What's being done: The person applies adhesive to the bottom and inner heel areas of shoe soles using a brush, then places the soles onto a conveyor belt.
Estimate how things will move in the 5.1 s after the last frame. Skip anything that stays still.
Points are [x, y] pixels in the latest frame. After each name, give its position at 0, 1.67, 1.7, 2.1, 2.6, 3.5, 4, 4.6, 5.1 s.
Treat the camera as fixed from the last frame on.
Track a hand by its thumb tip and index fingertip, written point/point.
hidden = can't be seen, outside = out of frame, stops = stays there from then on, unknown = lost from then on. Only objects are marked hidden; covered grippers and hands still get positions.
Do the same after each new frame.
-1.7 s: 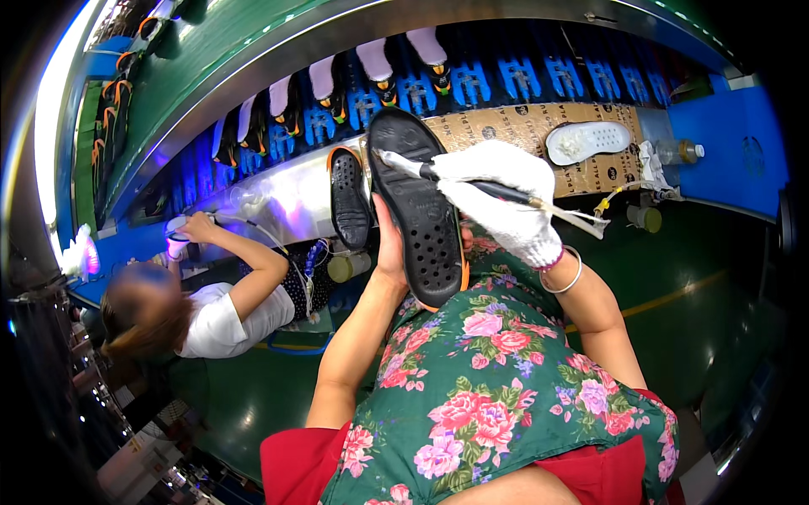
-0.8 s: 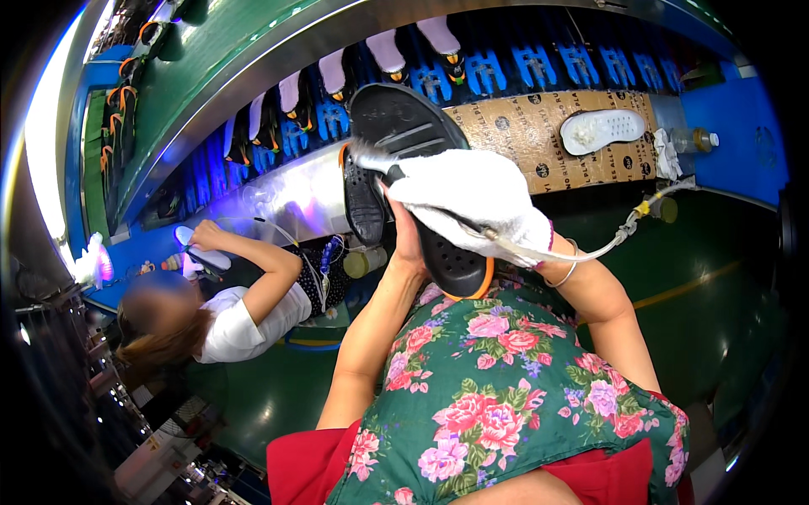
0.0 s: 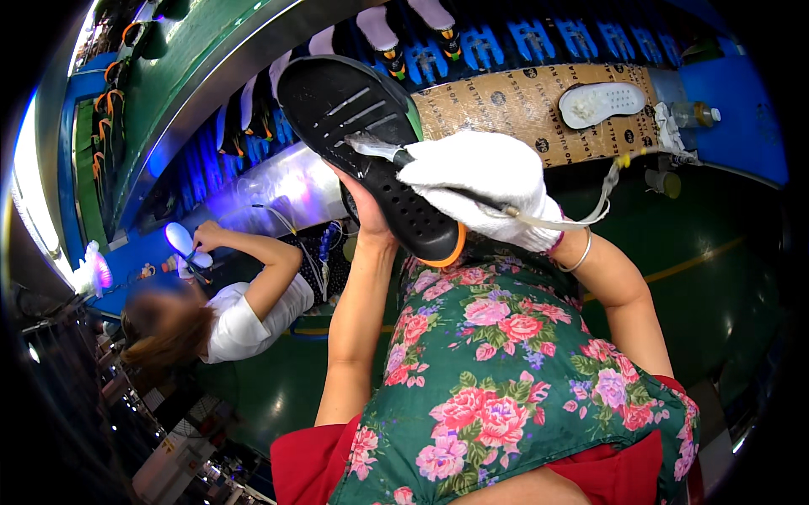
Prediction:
black shoe sole with orange and green trim: [370, 160] [379, 129] [388, 129] [437, 142] [447, 156] [422, 143] [396, 147] [406, 143] [408, 144]
glue brush with feed tube: [436, 177] [438, 215] [438, 219] [439, 227] [437, 219] [476, 157] [469, 173] [442, 140] [464, 121]
left hand: [316, 165]/[396, 126] [305, 115]/[410, 96] [314, 111]/[412, 97] [399, 98]/[431, 113] [442, 113]/[444, 133] [380, 153]/[411, 133] [350, 172]/[416, 119] [374, 173]/[428, 131] [369, 175]/[421, 131]
right hand: [431, 193]/[412, 177] [430, 235]/[413, 224] [430, 230]/[413, 220] [429, 240]/[412, 231] [428, 236]/[418, 227] [449, 165]/[440, 153] [458, 186]/[445, 164] [437, 153]/[411, 119] [454, 142]/[442, 113]

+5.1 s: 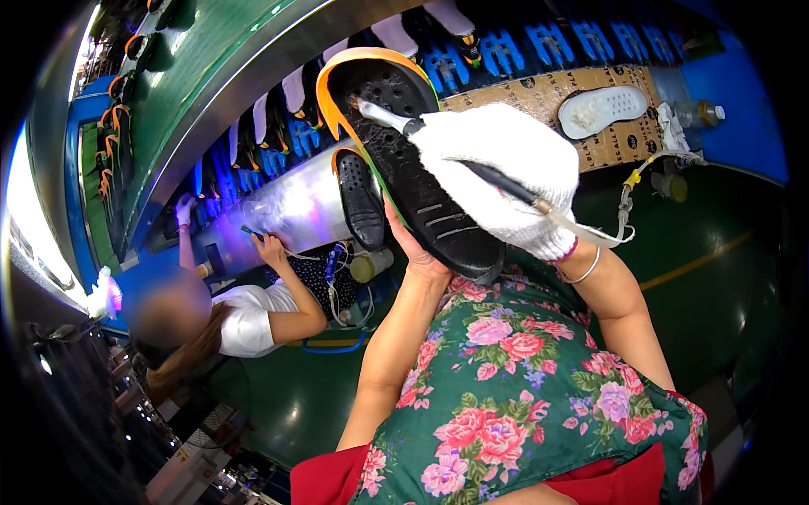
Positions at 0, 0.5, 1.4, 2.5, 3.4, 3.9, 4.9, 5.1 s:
black shoe sole with orange and green trim: [407, 167] [413, 161] [383, 141] [368, 137] [437, 131] [419, 131] [409, 137] [399, 127]
glue brush with feed tube: [455, 154] [455, 172] [464, 210] [461, 253] [450, 241] [474, 194] [467, 230] [473, 252]
left hand: [370, 198]/[419, 152] [388, 180]/[430, 145] [355, 171]/[420, 115] [321, 165]/[387, 104] [346, 139]/[435, 121] [346, 135]/[412, 113] [347, 150]/[424, 133] [346, 154]/[407, 126]
right hand: [446, 175]/[432, 148] [446, 180]/[440, 161] [457, 228]/[446, 206] [451, 271]/[442, 258] [442, 264]/[427, 257] [464, 203]/[456, 193] [452, 243]/[440, 232] [474, 262]/[464, 251]

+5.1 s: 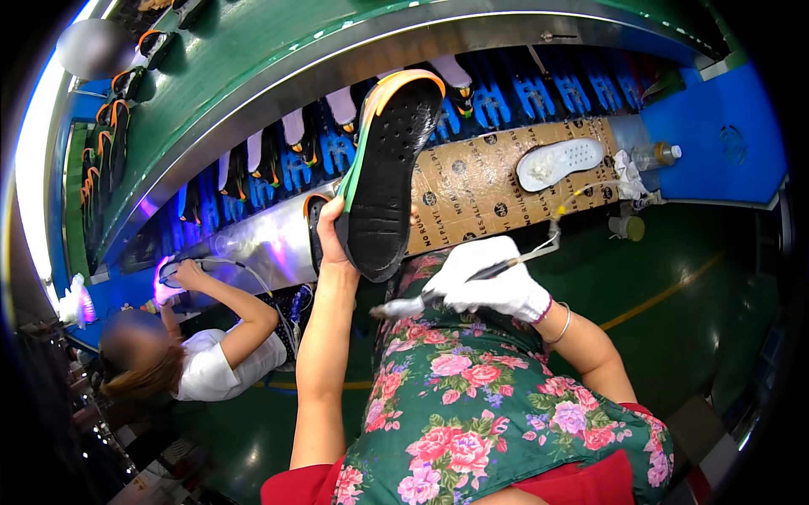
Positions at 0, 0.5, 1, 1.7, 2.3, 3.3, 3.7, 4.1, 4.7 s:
black shoe sole with orange and green trim: [386, 174] [373, 160] [425, 191] [514, 243] [505, 242] [506, 268] stops
glue brush with feed tube: [449, 289] [487, 230] [578, 136] [547, 144] [538, 152] [542, 153] [540, 158] [538, 158] [534, 155]
left hand: [337, 195]/[392, 174] [353, 235]/[348, 154] [411, 262]/[390, 174] [527, 299]/[522, 208] [537, 318]/[527, 216] [517, 236]/[517, 215] [522, 233]/[509, 225] [520, 232]/[508, 230] [518, 229]/[502, 228]
right hand: [450, 297]/[441, 288] [499, 227]/[493, 217] [611, 160]/[594, 129] [569, 153]/[549, 124] [556, 153]/[533, 128] [555, 156]/[537, 128] [546, 162]/[531, 134] [542, 163]/[529, 135] [540, 160]/[527, 131]

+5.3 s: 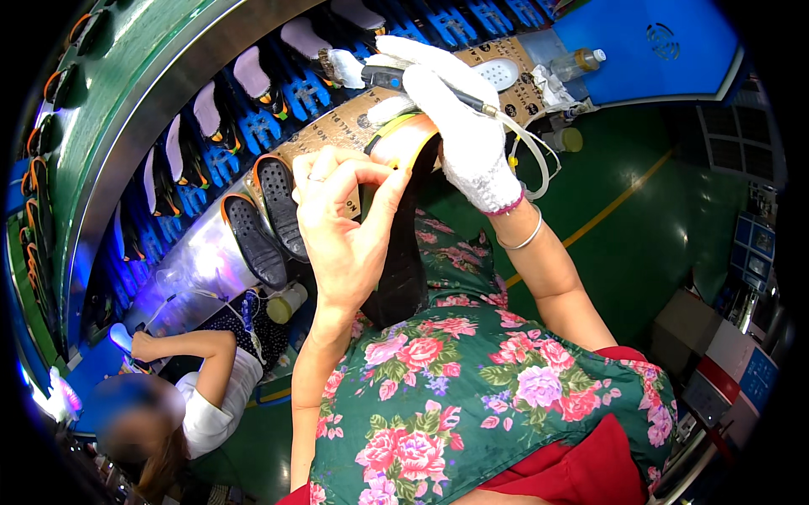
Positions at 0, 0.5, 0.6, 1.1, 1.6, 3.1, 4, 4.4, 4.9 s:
black shoe sole with orange and green trim: [399, 215] [395, 216] [395, 217] [392, 225] [386, 214] [391, 218] [393, 211] [386, 205] [378, 204]
glue brush with feed tube: [402, 81] [393, 85] [392, 85] [393, 87] [402, 70] [397, 72] [400, 67] [398, 65] [396, 59]
left hand: [403, 178]/[389, 181] [386, 188]/[375, 193] [377, 190]/[372, 195] [369, 191]/[366, 197] [359, 210]/[356, 212] [392, 185]/[385, 180] [369, 189]/[369, 176] [401, 185]/[383, 160] [399, 174]/[386, 175]
right hand: [419, 81]/[392, 50] [409, 85]/[383, 52] [407, 83]/[378, 52] [411, 80]/[380, 52] [426, 63]/[398, 33] [414, 66]/[394, 35] [422, 60]/[399, 30] [414, 58]/[395, 29] [410, 53]/[390, 25]

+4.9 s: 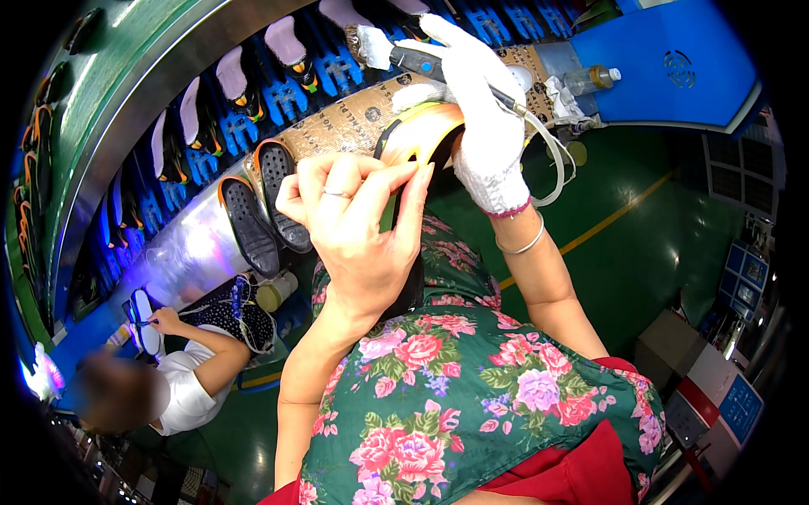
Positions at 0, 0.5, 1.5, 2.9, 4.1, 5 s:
black shoe sole with orange and green trim: [397, 205] [404, 208] [394, 213] [398, 217] [408, 214] [392, 226]
glue brush with feed tube: [432, 66] [430, 72] [424, 78] [433, 89] [426, 84] [412, 84]
left hand: [421, 178]/[408, 178] [392, 186]/[382, 199] [403, 178]/[393, 166] [423, 190]/[413, 185] [404, 196]/[398, 188] [395, 190]/[390, 181]
right hand: [447, 63]/[430, 30] [459, 65]/[432, 33] [442, 76]/[425, 42] [448, 85]/[435, 52] [445, 78]/[429, 43] [429, 81]/[413, 45]

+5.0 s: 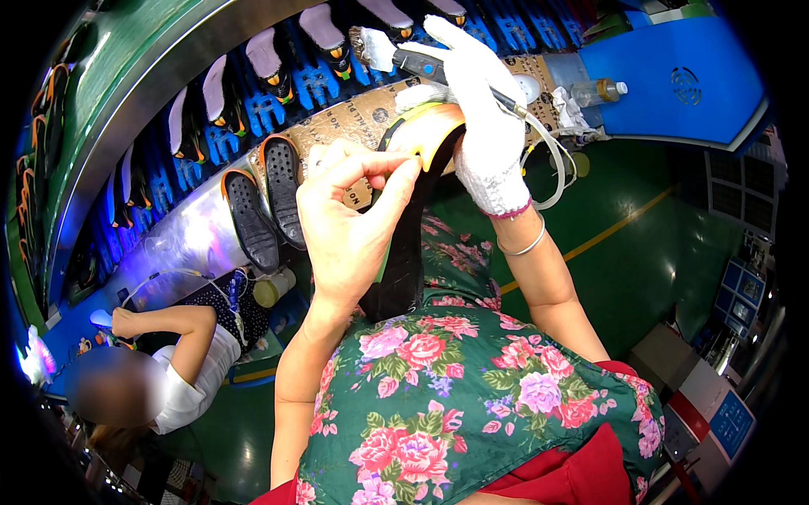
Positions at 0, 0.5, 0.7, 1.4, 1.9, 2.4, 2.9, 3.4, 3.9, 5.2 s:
black shoe sole with orange and green trim: [407, 210] [390, 204] [406, 198] [445, 199] [476, 202] [473, 209] [477, 210] [475, 191] [483, 190] [480, 209]
glue brush with feed tube: [435, 68] [427, 70] [445, 68] [501, 79] [544, 109] [546, 116] [543, 110] stops
left hand: [412, 173]/[407, 163] [406, 176]/[396, 174] [421, 177]/[411, 172] [456, 202]/[453, 195] [472, 185]/[463, 188] [481, 187]/[476, 181] [487, 182]/[494, 162] [506, 184]/[504, 167] [513, 179]/[505, 173] [497, 168]/[504, 158]
right hand: [452, 65]/[437, 33] [444, 66]/[429, 32] [460, 66]/[445, 32] [529, 78]/[508, 45] [570, 118]/[559, 88] [570, 123]/[557, 94] [563, 120]/[556, 92] [566, 115]/[557, 86] [564, 112]/[561, 85] [562, 113]/[554, 85]

